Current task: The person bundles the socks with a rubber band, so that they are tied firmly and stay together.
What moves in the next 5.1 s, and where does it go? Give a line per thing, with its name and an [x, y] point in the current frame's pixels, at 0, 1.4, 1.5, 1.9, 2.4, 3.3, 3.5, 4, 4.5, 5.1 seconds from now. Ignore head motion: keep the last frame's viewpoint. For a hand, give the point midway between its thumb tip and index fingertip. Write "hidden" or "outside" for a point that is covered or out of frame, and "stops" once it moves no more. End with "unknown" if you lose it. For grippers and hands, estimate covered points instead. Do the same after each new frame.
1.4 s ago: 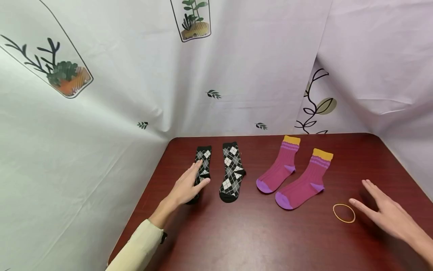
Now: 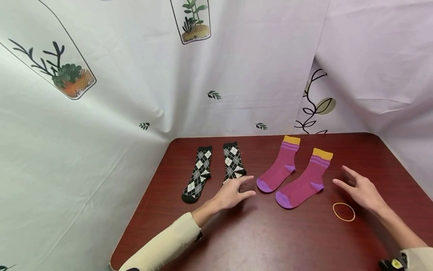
magenta sock with yellow cuff: [309, 183] [309, 183] [309, 183] [309, 183] [309, 184] [309, 185] [310, 186] [305, 189] [298, 193] [287, 200]
left hand: [253, 186] [278, 200] [278, 199] [280, 197] [283, 200] [279, 204] [278, 202] [274, 200] [263, 201] [246, 204]
right hand: [339, 174] [334, 157] [335, 155] [333, 152] [331, 154] [328, 157] [327, 159] [324, 161] [320, 168] [318, 181]

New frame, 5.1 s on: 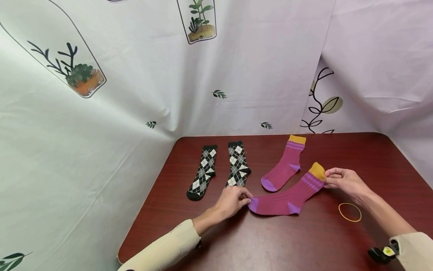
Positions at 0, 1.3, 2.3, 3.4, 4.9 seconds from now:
magenta sock with yellow cuff: [291, 199] [273, 209] stops
left hand: [250, 202] [228, 204] [226, 201] [238, 186] [265, 183]
right hand: [323, 180] [322, 208] [320, 211] [323, 188] [308, 165]

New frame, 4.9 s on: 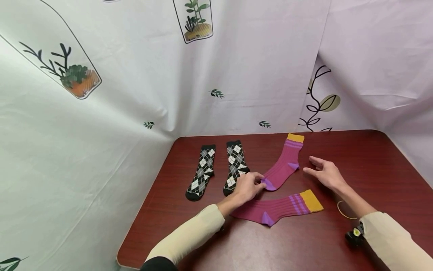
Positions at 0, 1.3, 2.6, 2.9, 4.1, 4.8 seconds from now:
magenta sock with yellow cuff: [286, 164] [286, 169] [283, 173] [283, 173] [284, 172] [281, 174]
left hand: [264, 183] [264, 190] [256, 193] [257, 193] [256, 191] [250, 185]
right hand: [307, 164] [305, 154] [302, 146] [301, 145] [298, 145] [302, 145]

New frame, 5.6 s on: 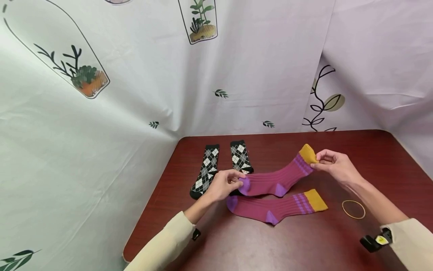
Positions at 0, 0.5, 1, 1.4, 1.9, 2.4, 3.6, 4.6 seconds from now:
magenta sock with yellow cuff: [279, 179] [275, 186] [274, 196] [274, 203] [275, 207] stops
left hand: [242, 182] [234, 183] [228, 186] [226, 190] [231, 195] [230, 197] [226, 199] [225, 201]
right hand: [313, 165] [320, 180] [325, 191] [326, 200] [324, 205] [324, 207] [324, 204] [320, 202]

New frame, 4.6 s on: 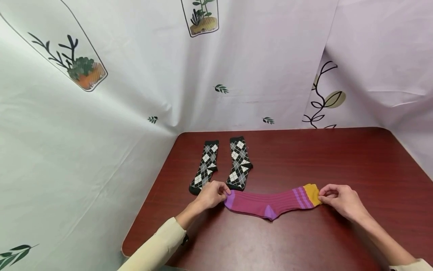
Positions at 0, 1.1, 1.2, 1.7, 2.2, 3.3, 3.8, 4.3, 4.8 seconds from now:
left hand: [224, 197] [223, 199] [223, 200] [222, 200] [222, 199] [221, 186] [225, 186] stops
right hand: [319, 199] [320, 202] [319, 201] [319, 202] [318, 201] [303, 171] [285, 166] [267, 160] [256, 154]

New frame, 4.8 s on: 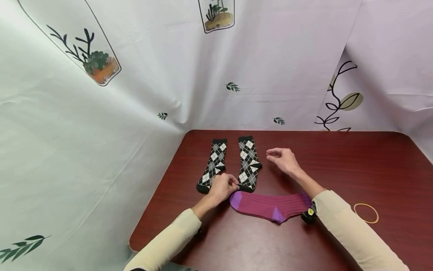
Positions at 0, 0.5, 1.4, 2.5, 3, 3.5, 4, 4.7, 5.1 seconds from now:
black argyle sock: [249, 164] [248, 164] [246, 165] [243, 167] [242, 167] [244, 164] [249, 161] [265, 163] [274, 171]
left hand: [236, 188] [234, 185] [229, 185] [223, 184] [223, 184] [224, 178] [223, 174] [229, 171] [234, 173]
right hand: [266, 155] [259, 149] [252, 141] [251, 143] [252, 144] [257, 139] [267, 137] [299, 144] [317, 159]

